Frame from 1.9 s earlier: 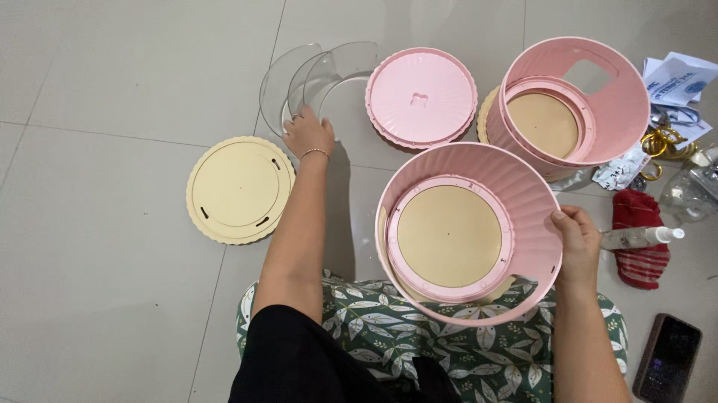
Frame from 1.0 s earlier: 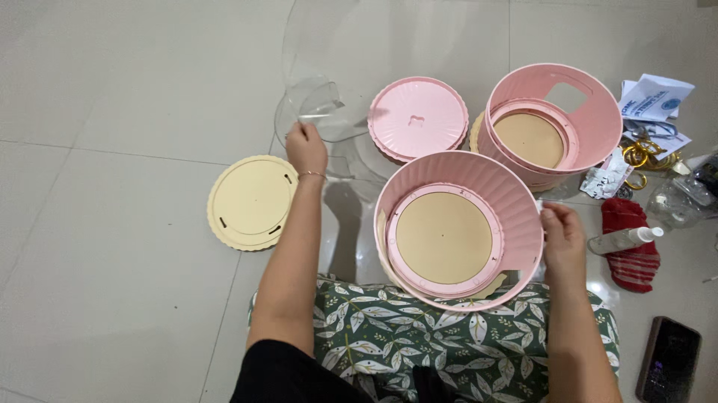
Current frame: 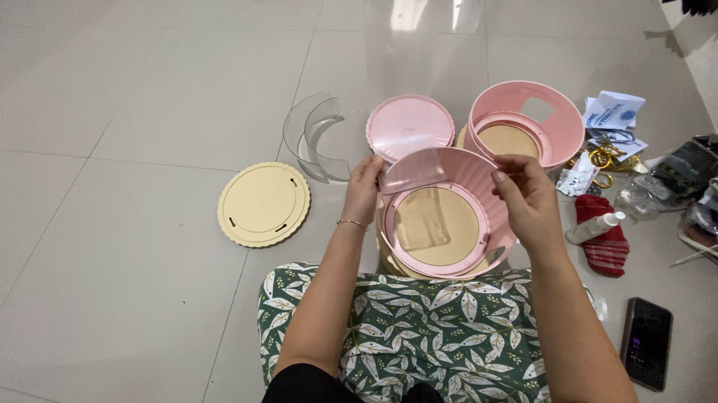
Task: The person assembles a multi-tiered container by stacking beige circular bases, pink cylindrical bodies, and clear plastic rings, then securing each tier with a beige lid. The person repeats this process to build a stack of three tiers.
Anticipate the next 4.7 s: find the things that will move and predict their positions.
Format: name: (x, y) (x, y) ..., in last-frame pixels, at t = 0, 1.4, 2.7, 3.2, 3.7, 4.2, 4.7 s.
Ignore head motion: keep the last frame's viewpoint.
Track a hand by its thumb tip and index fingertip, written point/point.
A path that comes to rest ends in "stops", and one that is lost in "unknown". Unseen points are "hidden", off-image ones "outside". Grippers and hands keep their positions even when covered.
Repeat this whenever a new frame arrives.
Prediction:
clear curved plastic panel: (421, 106) (406, 177) (426, 173) (398, 220) (402, 242) (408, 261) (409, 267)
left hand: (378, 158)/(384, 166) (469, 181)/(479, 166) (361, 199)/(370, 190) (357, 208)/(375, 209) (357, 213)/(373, 211) (373, 222)/(362, 214) (372, 234)/(357, 217)
right hand: (498, 176)/(498, 162) (470, 242)/(491, 155) (456, 222)/(450, 210) (415, 244)/(414, 239) (425, 261)/(418, 252) (437, 279)/(419, 269) (439, 286)/(415, 273)

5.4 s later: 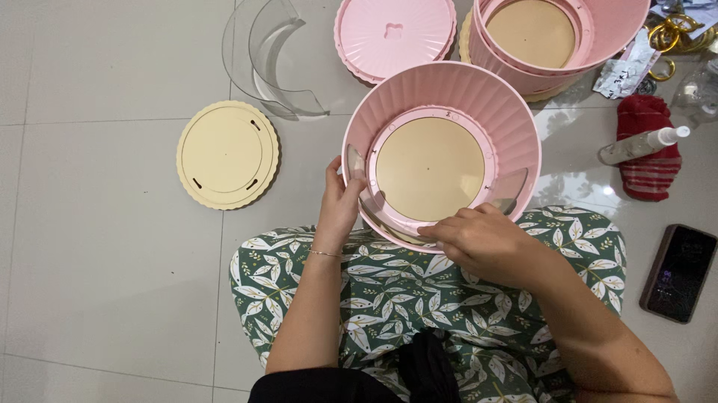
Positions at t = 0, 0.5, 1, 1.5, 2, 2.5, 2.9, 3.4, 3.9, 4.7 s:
pink and beige two-tier container: (439, 159) (436, 159) (442, 162) (445, 163) (444, 163) (448, 162) (444, 151) (444, 140) (431, 125) outside
clear curved plastic panel: (409, 224) (426, 229) (435, 235) (439, 239) (437, 239) (440, 241) (438, 227) (443, 213) (432, 194) outside
left hand: (360, 175)/(345, 156) (352, 171)/(350, 156) (357, 178)/(351, 160) (354, 177)/(346, 159) (355, 175)/(343, 153) (357, 171)/(342, 153) (356, 165)/(340, 141) (330, 137)/(339, 132) (340, 122)/(362, 113) (192, 3)/outside
right hand: (449, 249)/(423, 230) (555, 175)/(547, 154) (522, 188)/(534, 188) (528, 193)/(532, 178) (521, 192)/(526, 184) (508, 191)/(515, 172) (518, 194)/(537, 176) (558, 161)/(565, 140) (471, 209)/(472, 175) outside

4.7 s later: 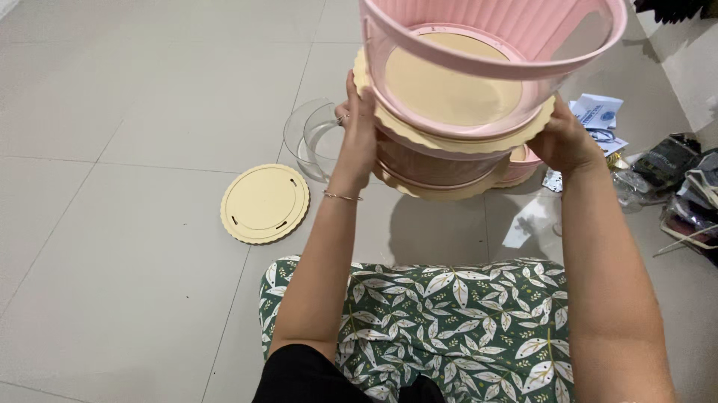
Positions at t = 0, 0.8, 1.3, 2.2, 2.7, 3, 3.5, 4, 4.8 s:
pink and beige two-tier container: (462, 95) (511, 97) (505, 98) (490, 94) (477, 105) (469, 111) (431, 144) (418, 179) (409, 168)
clear curved plastic panel: (466, 95) (529, 98) (519, 105) (483, 84) (474, 92) (468, 99) (426, 206) (408, 247) (426, 246)
left hand: (364, 91)/(349, 74) (445, 103)/(413, 91) (434, 85)/(395, 99) (370, 65)/(372, 88) (359, 70)/(375, 87) (357, 78)/(374, 95) (341, 152)/(352, 142) (340, 187)/(363, 182) (279, 205)/(274, 231)
right hand: (538, 124)/(527, 85) (599, 89)/(556, 67) (615, 91)/(560, 70) (609, 110)/(555, 78) (561, 123)/(557, 84) (552, 132)/(544, 92) (499, 203)/(487, 166) (496, 208)/(455, 205) (501, 208)/(467, 213)

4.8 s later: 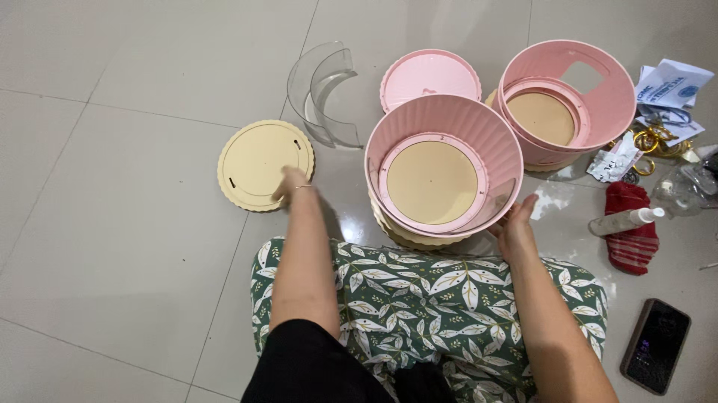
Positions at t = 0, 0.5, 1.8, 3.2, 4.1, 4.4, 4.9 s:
pink and beige two-tier container: (440, 171) (431, 240) stops
beige scalloped lid: (265, 165) (265, 157) (514, 248) (460, 159) (459, 164) (458, 165) (457, 170)
left hand: (284, 167)/(278, 195) (273, 179)/(281, 194) (402, 166)/(410, 144) (372, 139)/(368, 142) (368, 144)/(364, 149) stops
right hand: (537, 196)/(495, 194) (556, 206)/(520, 208) (590, 249)/(588, 224) (532, 171)/(534, 167) (520, 175)/(519, 175) (518, 175)/(520, 177) (514, 176)/(514, 174)

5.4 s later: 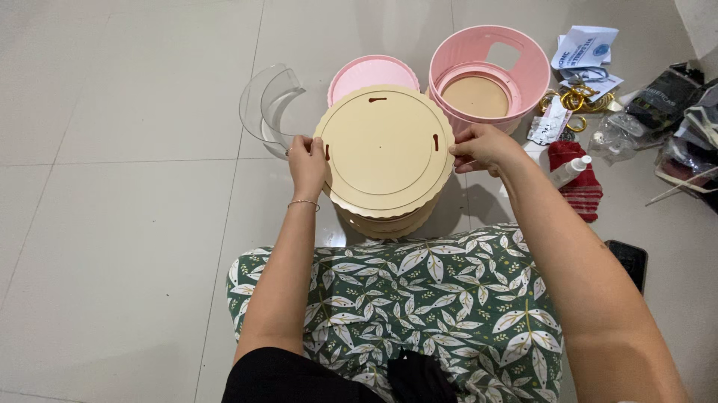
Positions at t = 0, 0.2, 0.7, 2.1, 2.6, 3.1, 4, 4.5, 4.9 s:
pink and beige two-tier container: (386, 224) (386, 224) (386, 224) (386, 224) (386, 224) (386, 224) (396, 207) (366, 184) (353, 185)
clear curved plastic panel: hidden hidden hidden hidden hidden hidden hidden (357, 184) (336, 191)
beige scalloped lid: (383, 149) (385, 148) (390, 150) (390, 153) (393, 153) (391, 154) (402, 138) (340, 128) (323, 134)
left hand: (318, 137)/(314, 145) (320, 136)/(317, 141) (358, 132)/(329, 110) (374, 135)/(333, 111) (375, 134)/(335, 111) (353, 131)/(321, 114) (333, 154)/(330, 139) (287, 138)/(307, 140) (280, 141)/(296, 143)
right hand: (453, 147)/(454, 145) (453, 148)/(454, 147) (455, 158)/(429, 113) (392, 89)/(411, 91) (439, 150)/(438, 135) (438, 149)/(441, 131) (475, 132)/(454, 128) (396, 158)/(402, 120) (367, 165)/(375, 123)

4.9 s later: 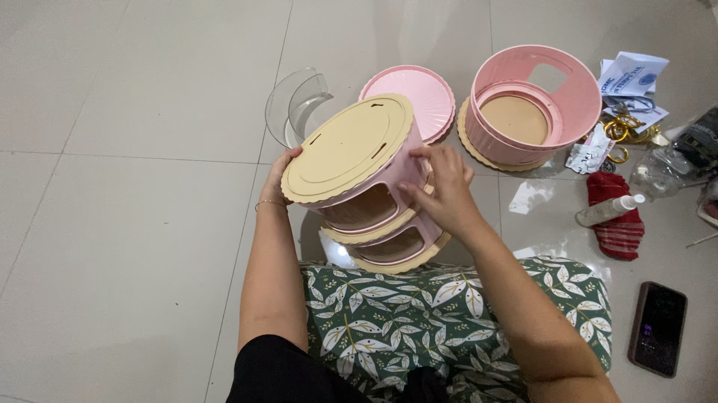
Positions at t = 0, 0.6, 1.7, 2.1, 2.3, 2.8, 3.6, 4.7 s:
pink and beige two-tier container: (379, 207) (372, 197) (376, 197) (407, 221) (400, 221) (410, 220) (442, 213) (449, 211)
clear curved plastic panel: (357, 209) (341, 187) (354, 187) (404, 217) hidden hidden hidden (485, 204)
beige scalloped lid: (348, 148) (350, 126) (362, 124) (401, 147) (407, 146) (415, 144) (464, 142) (450, 134)
left hand: (297, 148)/(314, 151) (307, 141)/(300, 112) (347, 158)/(339, 123) (328, 152)/(340, 155) (346, 161)/(344, 161) (359, 184)/(346, 171) (405, 215)/(392, 163) (456, 181)/(454, 156)
right hand: (400, 190)/(412, 146) (378, 162)/(374, 135) (389, 159)/(385, 137) (468, 176)/(478, 138) (476, 175)/(479, 153) (470, 147)/(480, 127) (490, 221)/(475, 165) (482, 184)/(464, 149)

